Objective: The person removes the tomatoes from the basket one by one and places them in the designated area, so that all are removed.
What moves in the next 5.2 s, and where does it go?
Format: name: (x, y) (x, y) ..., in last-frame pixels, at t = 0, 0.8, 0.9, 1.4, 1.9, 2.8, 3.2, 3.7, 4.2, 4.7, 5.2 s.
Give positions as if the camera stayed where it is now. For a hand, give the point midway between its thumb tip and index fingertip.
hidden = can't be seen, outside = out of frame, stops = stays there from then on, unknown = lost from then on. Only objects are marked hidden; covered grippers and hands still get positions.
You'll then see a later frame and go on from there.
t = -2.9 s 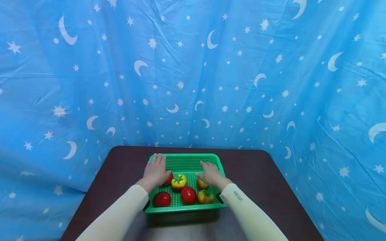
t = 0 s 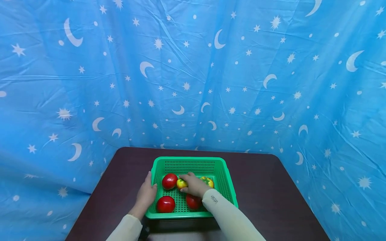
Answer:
yellow tomato with green stem: (183, 183) (190, 173) (193, 168) (207, 158) (213, 154) (234, 157) (234, 161) (233, 167) (232, 170) (231, 173) (231, 174)
right hand: (175, 184) (182, 172) (185, 168) (199, 157) (205, 153) (228, 155) (229, 161) (228, 166) (227, 169) (226, 172) (226, 173)

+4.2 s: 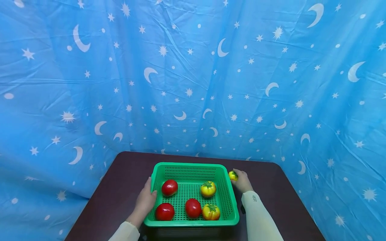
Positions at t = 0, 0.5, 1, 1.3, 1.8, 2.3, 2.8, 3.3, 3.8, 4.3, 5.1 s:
right hand: (228, 175) (227, 179) (227, 180) (227, 180) (227, 179) (228, 179) (227, 179) (227, 178) (230, 168) (218, 159) (206, 162)

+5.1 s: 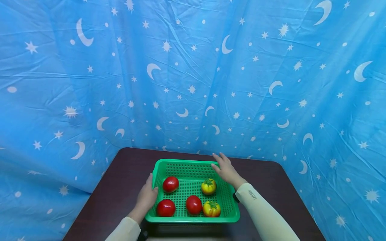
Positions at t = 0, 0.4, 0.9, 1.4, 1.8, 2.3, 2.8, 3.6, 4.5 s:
yellow tomato with green stem: (209, 186) (209, 186) (209, 186) (206, 186) (206, 187) (206, 187) (206, 187) (208, 181) (212, 174)
right hand: (207, 160) (202, 166) (198, 175) (199, 187) (200, 187) (201, 187) (201, 187) (202, 181) (206, 173)

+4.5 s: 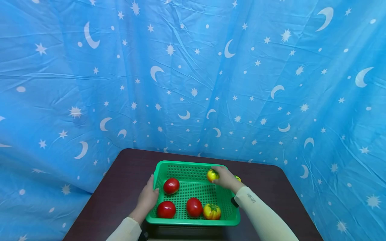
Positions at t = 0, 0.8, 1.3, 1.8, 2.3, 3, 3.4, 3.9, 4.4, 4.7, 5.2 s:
yellow tomato with green stem: (213, 176) (221, 168) (224, 166) (235, 162) (242, 164) (248, 170) (249, 174) (247, 178) (246, 181) stops
right hand: (207, 175) (215, 167) (218, 165) (229, 161) (238, 163) (245, 171) (246, 174) (244, 179) (243, 181) stops

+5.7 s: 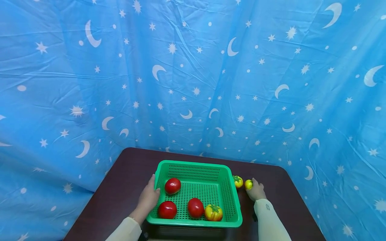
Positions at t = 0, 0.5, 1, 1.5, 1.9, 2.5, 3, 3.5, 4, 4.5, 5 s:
right hand: (247, 185) (247, 185) (249, 182) (244, 170) (233, 163) unknown

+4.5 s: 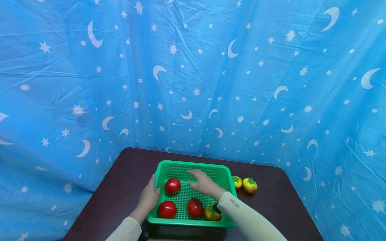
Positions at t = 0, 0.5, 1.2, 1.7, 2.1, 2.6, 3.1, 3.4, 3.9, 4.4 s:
right hand: (182, 178) (177, 184) (167, 195) (165, 195) (164, 198) (161, 205) (161, 210) (161, 212) stops

